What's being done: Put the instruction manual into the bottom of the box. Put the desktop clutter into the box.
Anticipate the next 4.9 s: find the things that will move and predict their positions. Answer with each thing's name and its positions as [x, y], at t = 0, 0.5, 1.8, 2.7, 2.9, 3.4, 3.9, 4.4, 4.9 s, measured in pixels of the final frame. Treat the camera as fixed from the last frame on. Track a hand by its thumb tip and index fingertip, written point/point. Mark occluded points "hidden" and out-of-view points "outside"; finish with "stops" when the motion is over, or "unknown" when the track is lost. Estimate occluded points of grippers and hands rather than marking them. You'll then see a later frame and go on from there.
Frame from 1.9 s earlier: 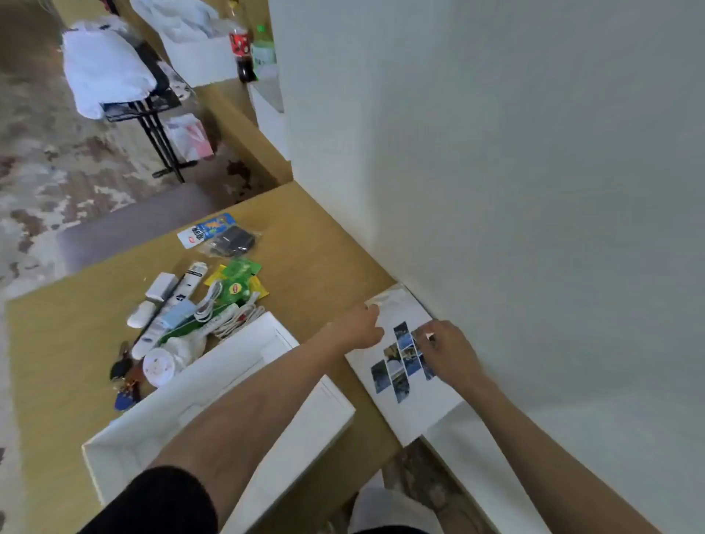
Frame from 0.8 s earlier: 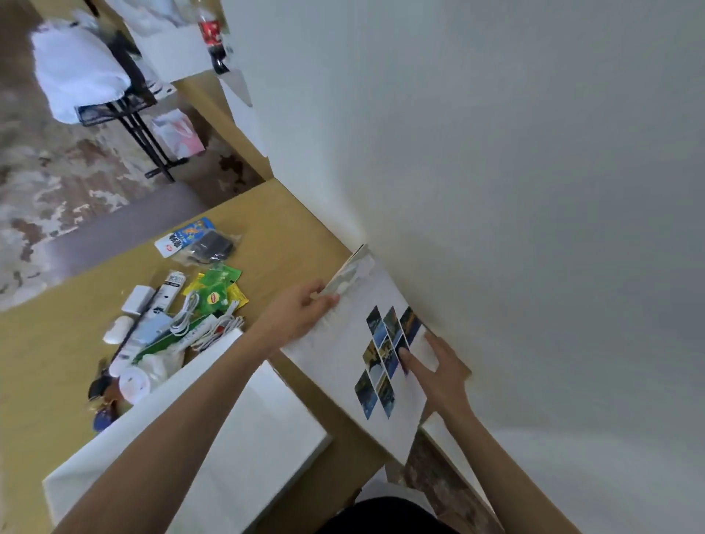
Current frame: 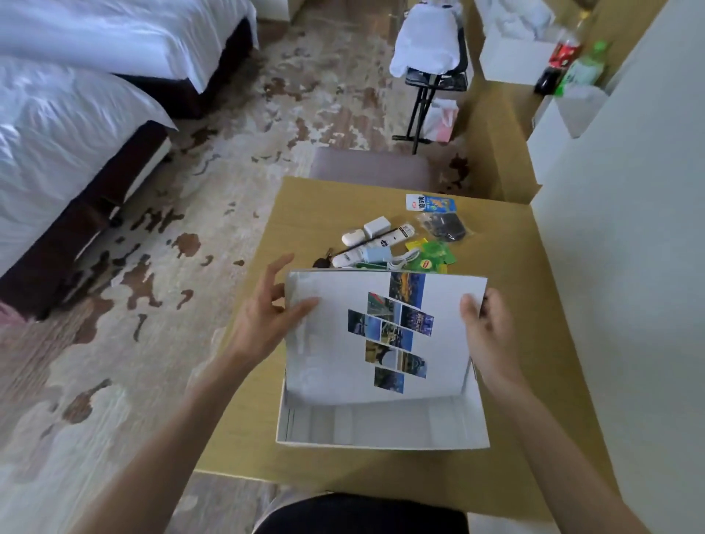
white manual with photo cover: [382, 336] [379, 363] [381, 389] stops
stack of white round printed pads: [357, 282] [357, 282] [357, 282] [363, 279] [340, 264] [316, 294] [305, 311] [347, 295] [342, 352]
left hand: [313, 296]/[293, 256] [308, 312]/[318, 304] [344, 294]/[353, 290] [361, 284]/[357, 259] [345, 248]/[329, 247] [317, 301]/[309, 287] [306, 316]/[295, 302] [324, 283]/[335, 287] [321, 328]/[321, 307]
right hand: [464, 295]/[463, 301] [455, 320]/[449, 302] [418, 301]/[413, 285] [412, 297]/[409, 284] [380, 283]/[379, 273] [374, 286]/[366, 275] [361, 280]/[365, 285] [370, 306]/[342, 281] [345, 353]/[341, 322]

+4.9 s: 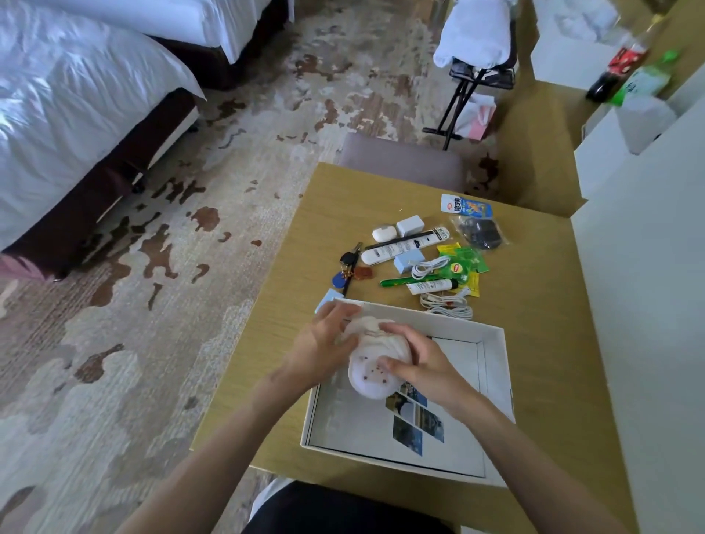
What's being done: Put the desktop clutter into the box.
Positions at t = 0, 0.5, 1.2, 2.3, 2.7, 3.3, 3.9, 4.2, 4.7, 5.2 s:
stack of white round printed pads: [376, 358] [357, 351] [365, 354] stops
light blue multi-port charger: [328, 301] [330, 298] [331, 294] [362, 295] [375, 401] [356, 426] [330, 435] stops
light blue charger block: [409, 260] [409, 260] [409, 260] [411, 292] [419, 388] [387, 426] [369, 443] stops
left hand: [356, 331]/[357, 309] [336, 307]/[341, 294] [325, 304]/[318, 302] [368, 313]/[351, 294] [366, 405]/[378, 376] [341, 424]/[343, 407] [348, 409]/[359, 400] [371, 360]/[377, 357] [374, 258]/[382, 261] [418, 227]/[408, 215]
right hand: [378, 360]/[377, 327] [359, 351]/[362, 327] [426, 273]/[420, 270] [398, 292]/[410, 279] [398, 396]/[410, 382] [376, 435]/[376, 414] [371, 439]/[365, 425] [404, 389]/[395, 384] [442, 275]/[434, 272] [442, 273]/[428, 259]

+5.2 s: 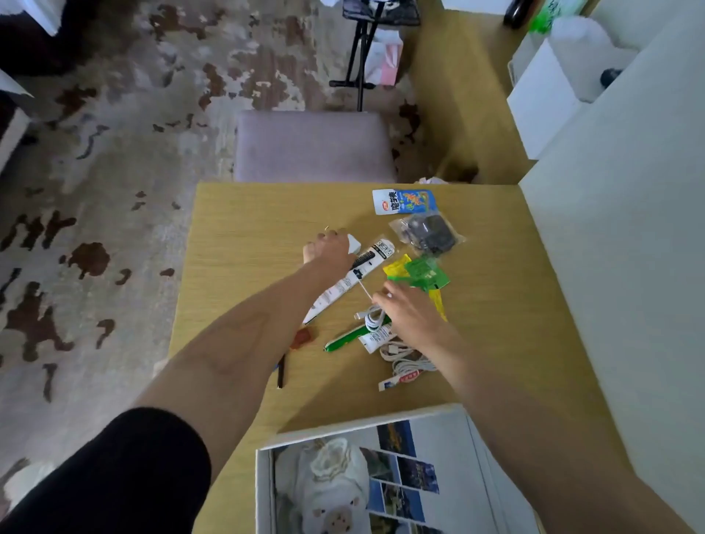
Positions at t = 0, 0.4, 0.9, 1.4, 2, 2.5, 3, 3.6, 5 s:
white charger block: [350, 242] [353, 235] [383, 407] outside outside outside outside stops
coiled white cable: [376, 315] [435, 280] [483, 376] [380, 434] [387, 431] stops
bundled white cable with tie: [412, 364] [412, 364] [412, 364] [412, 364] [412, 364] [412, 364] [412, 364] [412, 364] [536, 374]
looped white cable: [397, 350] [397, 350] [397, 350] [397, 350] [397, 350] [397, 350] [397, 350] [397, 350] [445, 336]
small red and white toothpaste tube: [400, 379] [400, 379] [400, 379] hidden hidden hidden hidden hidden [484, 373]
left hand: [355, 252]/[338, 236] [356, 239]/[340, 225] [384, 400]/[380, 381] outside/[342, 495] outside/[413, 517] outside outside [378, 454]/[384, 447] [456, 334]/[431, 333]
right hand: [398, 310]/[377, 296] [430, 285]/[433, 278] [493, 385]/[473, 381] [405, 461]/[389, 454] outside outside outside [472, 449]/[453, 421] [528, 375]/[530, 374]

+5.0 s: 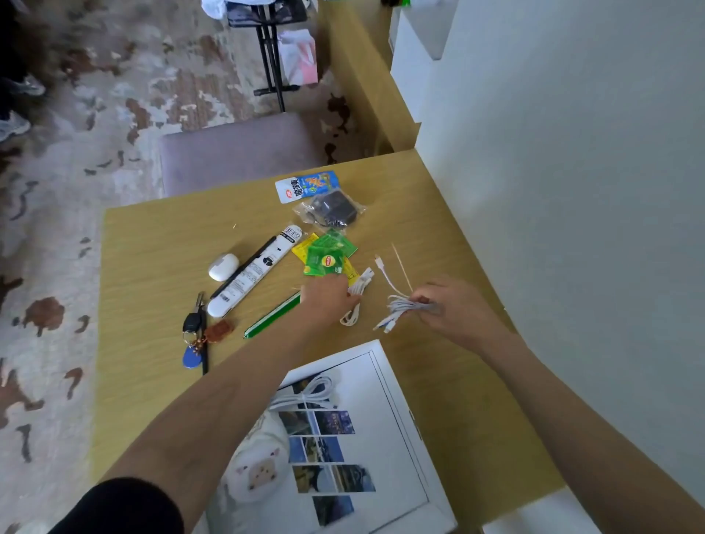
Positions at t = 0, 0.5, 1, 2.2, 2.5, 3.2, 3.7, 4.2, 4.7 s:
bundled white cable with tie: [403, 305] [436, 299] [344, 399] [258, 508] [267, 478] outside outside [288, 525] [294, 472]
looped white cable: [356, 297] [357, 279] [246, 366] [204, 441] [231, 430] [335, 429] [319, 441] [315, 449] [307, 437]
small red and white toothpaste tube: [389, 320] [400, 301] [319, 368] [343, 485] stops
left hand: [360, 293]/[337, 297] [359, 283]/[344, 290] [257, 365]/[255, 369] [215, 444]/[216, 456] [236, 449]/[240, 440] [329, 454]/[341, 429] [303, 468]/[304, 415] [307, 470]/[298, 447] [296, 455]/[296, 423]
right hand: [412, 310]/[415, 309] [432, 312]/[434, 306] [353, 380]/[349, 368] [314, 436]/[312, 434] [309, 430]/[305, 424] [350, 417]/[342, 413] [341, 441]/[335, 416] [331, 453]/[324, 442] [326, 432]/[315, 417]

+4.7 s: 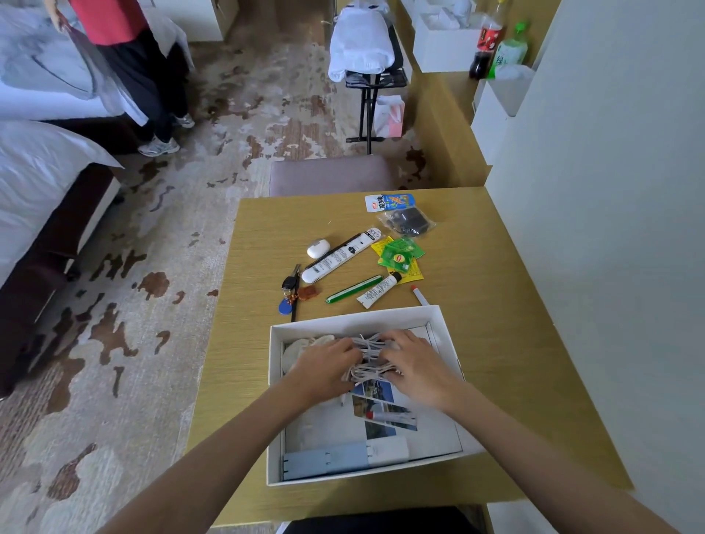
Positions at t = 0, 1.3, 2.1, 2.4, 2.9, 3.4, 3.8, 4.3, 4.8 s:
green sausage stick: [354, 290] [367, 284] [355, 345] [342, 404] [348, 438] [343, 433] stops
small tube with red cap: [420, 296] [417, 292] [404, 334] [402, 393] [388, 402] stops
white tube with black cap: [379, 291] [379, 291] [379, 291] [379, 291] [379, 291] [379, 291] [372, 302] [385, 272] [390, 273]
left hand: [359, 379]/[362, 357] [363, 282]/[359, 270] [354, 354]/[352, 340] [327, 410]/[335, 394] [338, 414]/[350, 412] [306, 286]/[315, 292] [298, 289]/[293, 288] [336, 263]/[327, 250] [331, 263]/[320, 260]
right hand: [385, 369]/[377, 357] [419, 292]/[419, 295] [402, 339]/[398, 342] [417, 398]/[404, 390] [402, 393]/[387, 393] [388, 285]/[380, 282] [386, 295]/[371, 285] [383, 275]/[389, 270] [388, 280]/[396, 277]

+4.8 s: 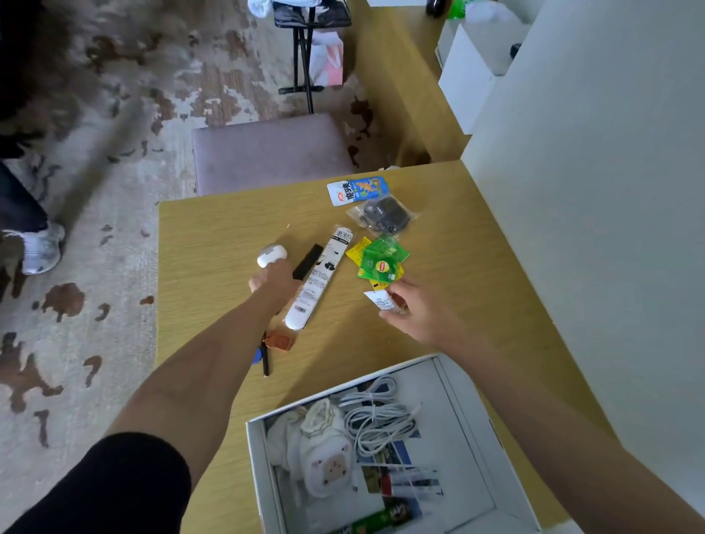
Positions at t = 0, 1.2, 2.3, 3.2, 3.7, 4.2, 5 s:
white tube with black cap: [382, 298] [368, 502] [386, 486] stops
black comb: [306, 263] [323, 437] [375, 509] stops
long white printed packet: [318, 277] [318, 277] [318, 277] [327, 292] [336, 271] [372, 481] outside
white earbuds case: [272, 257] [272, 257] [272, 257] [280, 260] [271, 275] [215, 398] [380, 489]
left hand: [300, 283]/[286, 281] [307, 480]/[311, 470] [263, 382]/[272, 383] [281, 269]/[276, 248] [268, 274]/[287, 273] [218, 385]/[234, 370] [380, 483]/[366, 454]
right hand: [383, 313]/[393, 309] [376, 509]/[364, 498] [385, 386]/[384, 388] [325, 315]/[336, 312] [357, 289]/[353, 293] [422, 462]/[392, 456] [435, 533]/[442, 527]

